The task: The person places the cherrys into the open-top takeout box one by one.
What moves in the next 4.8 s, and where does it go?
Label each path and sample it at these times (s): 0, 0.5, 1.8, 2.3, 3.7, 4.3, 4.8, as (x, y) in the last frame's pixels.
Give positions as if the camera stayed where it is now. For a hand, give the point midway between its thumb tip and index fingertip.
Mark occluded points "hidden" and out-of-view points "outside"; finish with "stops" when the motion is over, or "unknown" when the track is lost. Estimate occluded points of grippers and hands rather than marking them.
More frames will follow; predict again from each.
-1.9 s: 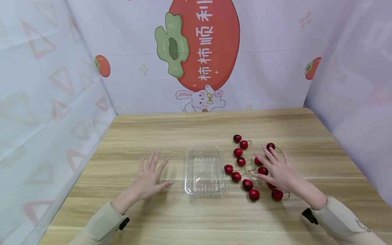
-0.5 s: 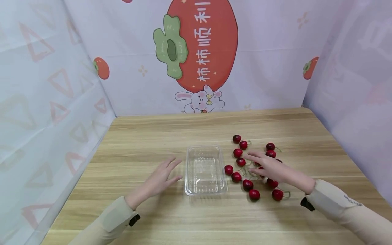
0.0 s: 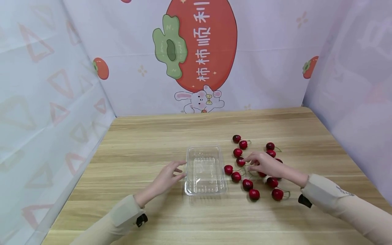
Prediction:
pair of red cherries: (232, 174) (232, 174) (232, 174) (232, 165) (214, 157) stops
right hand: (246, 166) (244, 167) (242, 172) (243, 162) (223, 155) (221, 156) (220, 155)

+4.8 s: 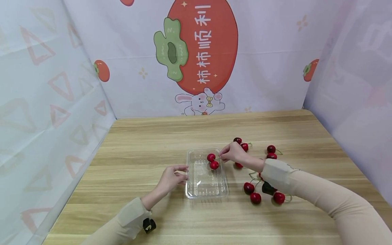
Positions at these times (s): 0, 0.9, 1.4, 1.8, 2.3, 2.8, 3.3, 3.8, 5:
pair of red cherries: (239, 164) (239, 164) (239, 164) (239, 164) (239, 164) (239, 164) (239, 159) (237, 157) (227, 148)
right hand: (221, 158) (232, 155) (245, 158) (249, 159) (249, 161) (247, 162) (248, 162) (248, 159) (238, 153)

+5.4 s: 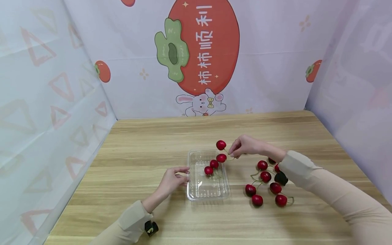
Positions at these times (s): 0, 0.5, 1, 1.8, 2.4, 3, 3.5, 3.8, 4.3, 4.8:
pair of red cherries: (221, 152) (212, 155) (204, 160) (201, 162) (201, 163) stops
right hand: (231, 156) (220, 159) (213, 164) (210, 165) (209, 165) (208, 165) (209, 160) (212, 157) (220, 152) (232, 145)

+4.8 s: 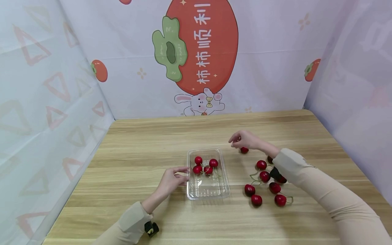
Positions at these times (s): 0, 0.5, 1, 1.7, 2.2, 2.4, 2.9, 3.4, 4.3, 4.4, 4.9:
pair of red cherries: (243, 148) (243, 148) (243, 148) (243, 148) (243, 148) (243, 148) (242, 146) (241, 146) (238, 144) (237, 144) (233, 147)
right hand: (231, 145) (241, 142) (248, 143) (251, 144) (251, 145) (250, 145) (251, 145) (251, 147) (249, 145) (248, 145) (245, 148)

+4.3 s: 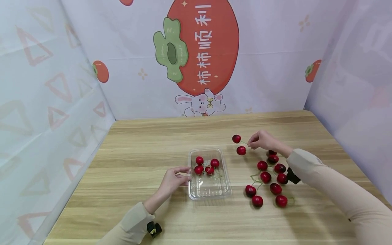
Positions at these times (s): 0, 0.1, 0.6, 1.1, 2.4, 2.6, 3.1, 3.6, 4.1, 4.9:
pair of red cherries: (239, 145) (238, 145) (234, 147) (223, 156) (200, 176) (200, 177) (199, 179) (198, 180) (199, 183) (203, 182)
right hand: (250, 146) (249, 146) (246, 149) (236, 158) (213, 177) (211, 178) (210, 179) (208, 182) (208, 184) (209, 180)

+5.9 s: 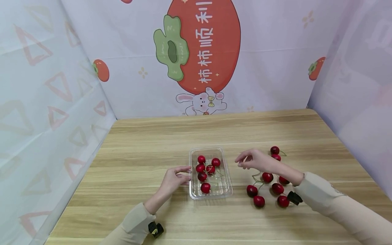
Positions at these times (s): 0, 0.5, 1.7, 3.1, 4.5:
right hand: (238, 165) (254, 158) (282, 152) stops

